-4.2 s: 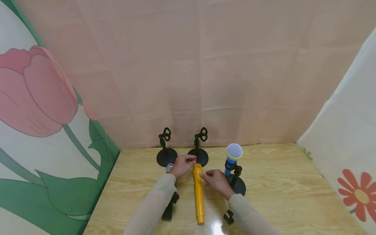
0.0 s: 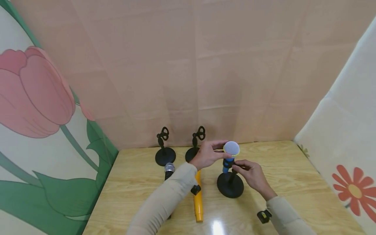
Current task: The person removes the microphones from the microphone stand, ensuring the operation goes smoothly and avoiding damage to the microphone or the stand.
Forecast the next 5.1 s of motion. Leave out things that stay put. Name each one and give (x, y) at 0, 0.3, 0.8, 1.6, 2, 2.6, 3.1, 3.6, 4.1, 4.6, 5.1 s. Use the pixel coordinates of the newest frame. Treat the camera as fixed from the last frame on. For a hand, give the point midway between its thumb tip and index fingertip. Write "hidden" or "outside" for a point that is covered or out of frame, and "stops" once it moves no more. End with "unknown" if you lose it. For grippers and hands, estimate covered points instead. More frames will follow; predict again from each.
blue toy microphone: (229, 157) (230, 151) (230, 147) (229, 143) (228, 141) (225, 140) (216, 139) (211, 145) (209, 155) (211, 166) (213, 175)
black microphone stand: (231, 179) (232, 178) (231, 178) (231, 178) (232, 177) (232, 177) (232, 175) (232, 174) (232, 170) (233, 168) (232, 166)
left hand: (239, 149) (239, 143) (238, 139) (235, 133) (231, 131) (226, 130) (216, 129) (211, 134) (211, 142) (214, 152) (216, 160)
right hand: (240, 165) (240, 165) (240, 165) (240, 165) (240, 166) (241, 164) (241, 163) (242, 161) (242, 156) (242, 154) (243, 152)

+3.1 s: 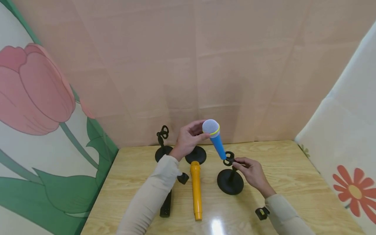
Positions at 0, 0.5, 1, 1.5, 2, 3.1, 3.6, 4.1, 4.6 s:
blue toy microphone: (216, 138) (211, 145) (209, 154) (210, 165) (212, 174) (213, 184) (213, 185) (215, 186) (216, 188)
black microphone stand: (231, 175) (231, 173) (232, 170) (232, 167) (232, 165) (231, 161) (230, 158) (230, 157) (229, 155)
left hand: (216, 128) (211, 133) (211, 141) (213, 151) (215, 159) (218, 167) (219, 167) (222, 168) (222, 170)
right hand: (241, 162) (241, 160) (242, 155) (242, 154) (243, 151) (240, 148) (240, 145) stops

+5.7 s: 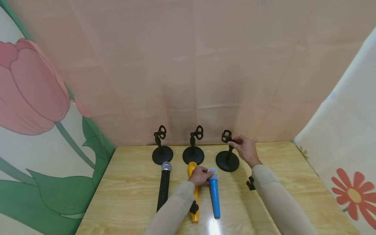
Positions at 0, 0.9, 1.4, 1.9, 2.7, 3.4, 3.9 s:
right hand: (238, 141) (237, 140) (237, 135) (238, 134) (240, 134) stops

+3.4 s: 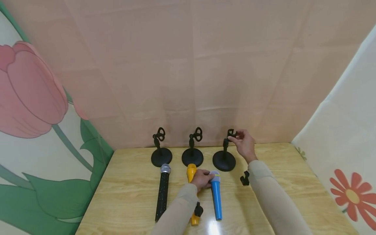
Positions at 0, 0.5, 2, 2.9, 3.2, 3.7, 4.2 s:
blue toy microphone: (216, 195) (216, 194) (220, 194) (222, 194) (222, 194) (225, 195) (227, 195)
left hand: (220, 174) (220, 174) (223, 181) (219, 182) (219, 180) (213, 176) (201, 175)
right hand: (240, 135) (239, 134) (240, 132) (243, 141) (241, 162) (240, 173) (238, 177)

